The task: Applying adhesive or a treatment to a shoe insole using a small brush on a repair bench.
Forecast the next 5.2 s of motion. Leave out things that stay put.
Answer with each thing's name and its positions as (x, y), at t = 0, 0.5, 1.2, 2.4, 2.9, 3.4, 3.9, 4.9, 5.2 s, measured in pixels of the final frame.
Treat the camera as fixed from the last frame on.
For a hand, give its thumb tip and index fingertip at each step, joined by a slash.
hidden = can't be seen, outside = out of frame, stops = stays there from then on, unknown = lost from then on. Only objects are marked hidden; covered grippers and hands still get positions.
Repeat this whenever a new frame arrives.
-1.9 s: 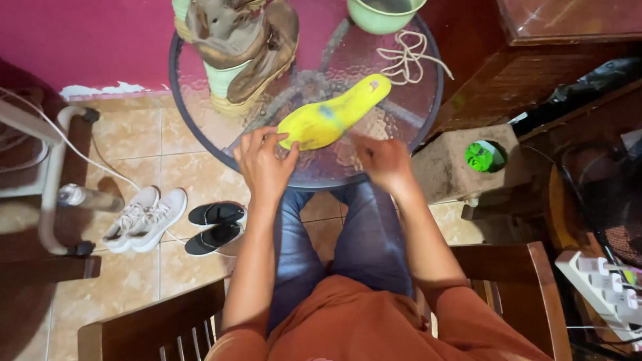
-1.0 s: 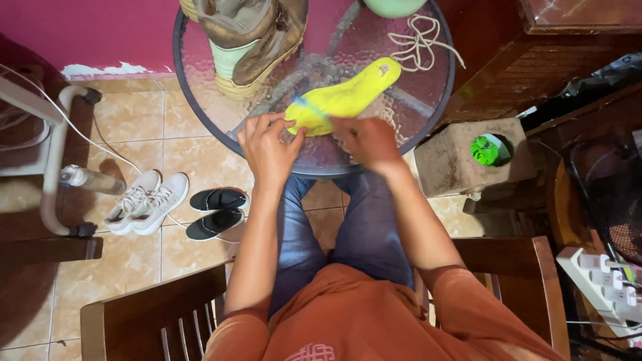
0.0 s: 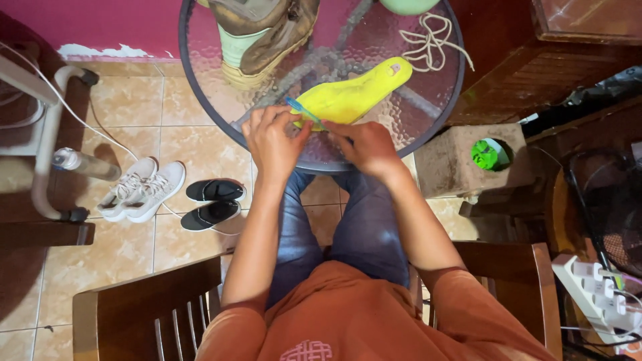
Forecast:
blue toothbrush: (315, 119) (334, 117) (373, 111) (331, 110) (380, 103) (352, 116) (391, 110) (347, 148) (330, 147)
left hand: (310, 123)/(299, 120) (311, 122)/(299, 123) (304, 121)/(298, 121) (312, 125)/(301, 120) (310, 127)/(302, 123) (310, 128)/(302, 118) (312, 130)/(301, 115) (323, 94)/(305, 81) (324, 91)/(302, 83)
right hand: (335, 138)/(326, 126) (352, 136)/(341, 127) (386, 134)/(384, 136) (342, 131)/(343, 136) (386, 117)/(382, 116) (370, 137)/(364, 129) (396, 128)/(392, 123) (372, 160)/(355, 152) (347, 160)/(338, 150)

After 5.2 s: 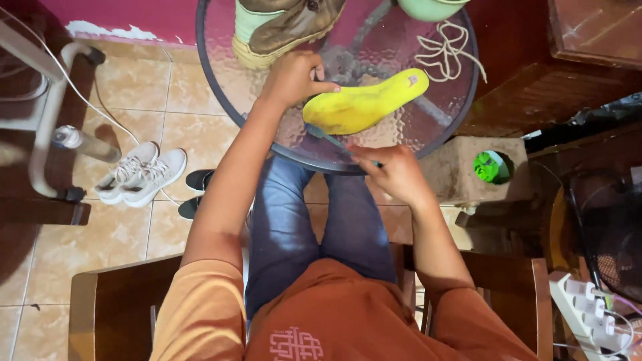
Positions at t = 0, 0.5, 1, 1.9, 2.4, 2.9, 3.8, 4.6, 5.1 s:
yellow shoe insole: (365, 103) (365, 103) (366, 102) (368, 101) (364, 89) (364, 89) (361, 87) (339, 100) (336, 99)
blue toothbrush: (341, 146) (343, 123) (352, 134) (394, 140) (346, 139) (352, 137) (379, 132) (399, 122) (377, 136)
left hand: (339, 89)/(317, 80) (340, 89)/(313, 82) (340, 89)/(313, 82) (317, 135)/(314, 121) (315, 134)/(303, 115) (315, 132)/(308, 114) (319, 115)/(327, 109) (331, 123)/(326, 118) (334, 123)/(324, 119)
right hand: (358, 160)/(348, 149) (360, 135)/(352, 126) (368, 141)/(356, 133) (403, 163)/(399, 149) (358, 156)/(356, 156) (362, 156)/(359, 149) (386, 155)/(381, 150) (405, 147)/(402, 140) (387, 156)/(383, 151)

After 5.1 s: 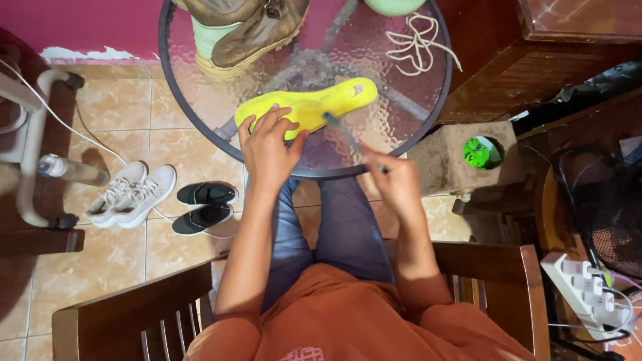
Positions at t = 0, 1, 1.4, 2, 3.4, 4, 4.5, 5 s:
blue toothbrush: (352, 141) (388, 119) (371, 125) (395, 114) (380, 103) (383, 90) (383, 92) (391, 90)
left hand: (308, 132)/(297, 129) (307, 133)/(297, 130) (358, 140)/(350, 112) (369, 143)/(352, 106) stops
right hand: (364, 160)/(360, 155) (394, 144)/(390, 124) (384, 150)/(380, 138) (405, 141)/(401, 124) (388, 120)/(384, 107) (391, 108)/(385, 95) (392, 109)/(387, 97) (398, 108)/(393, 97)

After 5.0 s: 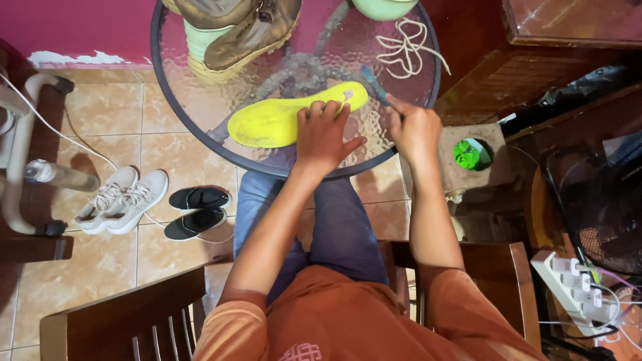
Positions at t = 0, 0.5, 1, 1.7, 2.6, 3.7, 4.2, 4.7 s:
blue toothbrush: (381, 93) (377, 99) (375, 89) (373, 94) (376, 95) (373, 101) (365, 100) (370, 103)
right hand: (389, 110)/(383, 100) (389, 117)/(385, 110) (388, 106)/(383, 93) (384, 109)/(380, 99) (380, 109)/(378, 98) (385, 119)/(380, 105) (376, 116)/(371, 104) (383, 123)/(377, 109)

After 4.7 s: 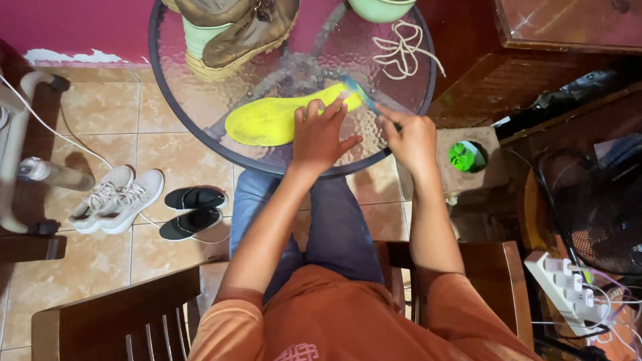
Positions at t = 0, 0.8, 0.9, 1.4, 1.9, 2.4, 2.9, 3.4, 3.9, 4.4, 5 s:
blue toothbrush: (368, 102) (368, 120) (382, 117) (399, 109) (368, 123) (354, 132) (370, 126) (350, 131) (343, 122) (351, 113) (373, 96)
left hand: (358, 140)/(344, 107) (358, 140)/(345, 108) (359, 138)/(345, 107) (332, 154)/(316, 125) (314, 151)/(301, 128) stops
right hand: (380, 122)/(375, 108) (379, 140)/(375, 127) (391, 137)/(386, 122) (408, 139)/(406, 123) (382, 146)/(379, 147) (366, 152)/(365, 146) (378, 147)/(375, 141) (366, 152)/(362, 142) (347, 144)/(352, 149) (355, 133)/(363, 145) (379, 112)/(378, 104)

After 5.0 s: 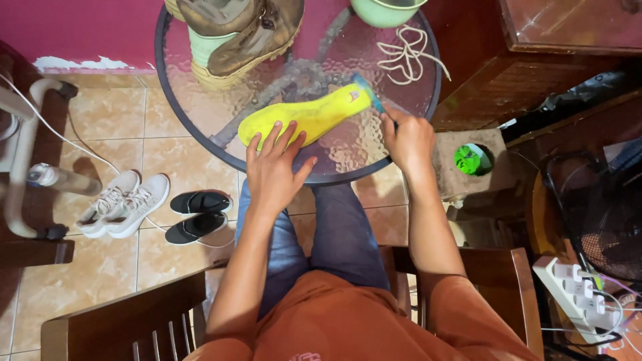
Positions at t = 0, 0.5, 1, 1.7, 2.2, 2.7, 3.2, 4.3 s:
yellow shoe insole: (306, 117) (307, 116) (307, 116) (306, 117) (307, 117) (317, 118) (318, 117) (322, 116)
blue toothbrush: (376, 101) (371, 104) (384, 96) (385, 103) (331, 129) (374, 109) (376, 128) (353, 152)
left hand: (317, 158)/(304, 137) (317, 158)/(305, 136) (317, 157)/(306, 137) (316, 158)/(305, 137) (317, 159)/(306, 137) (303, 152)/(297, 136) (299, 142)/(293, 132) (303, 152)/(292, 132)
right hand: (382, 118)/(381, 110) (385, 121)/(380, 110) (392, 111)/(390, 100) (394, 131)/(389, 112) (350, 149)/(338, 135) (384, 133)/(376, 121) (381, 146)/(377, 147) (364, 172)/(360, 169)

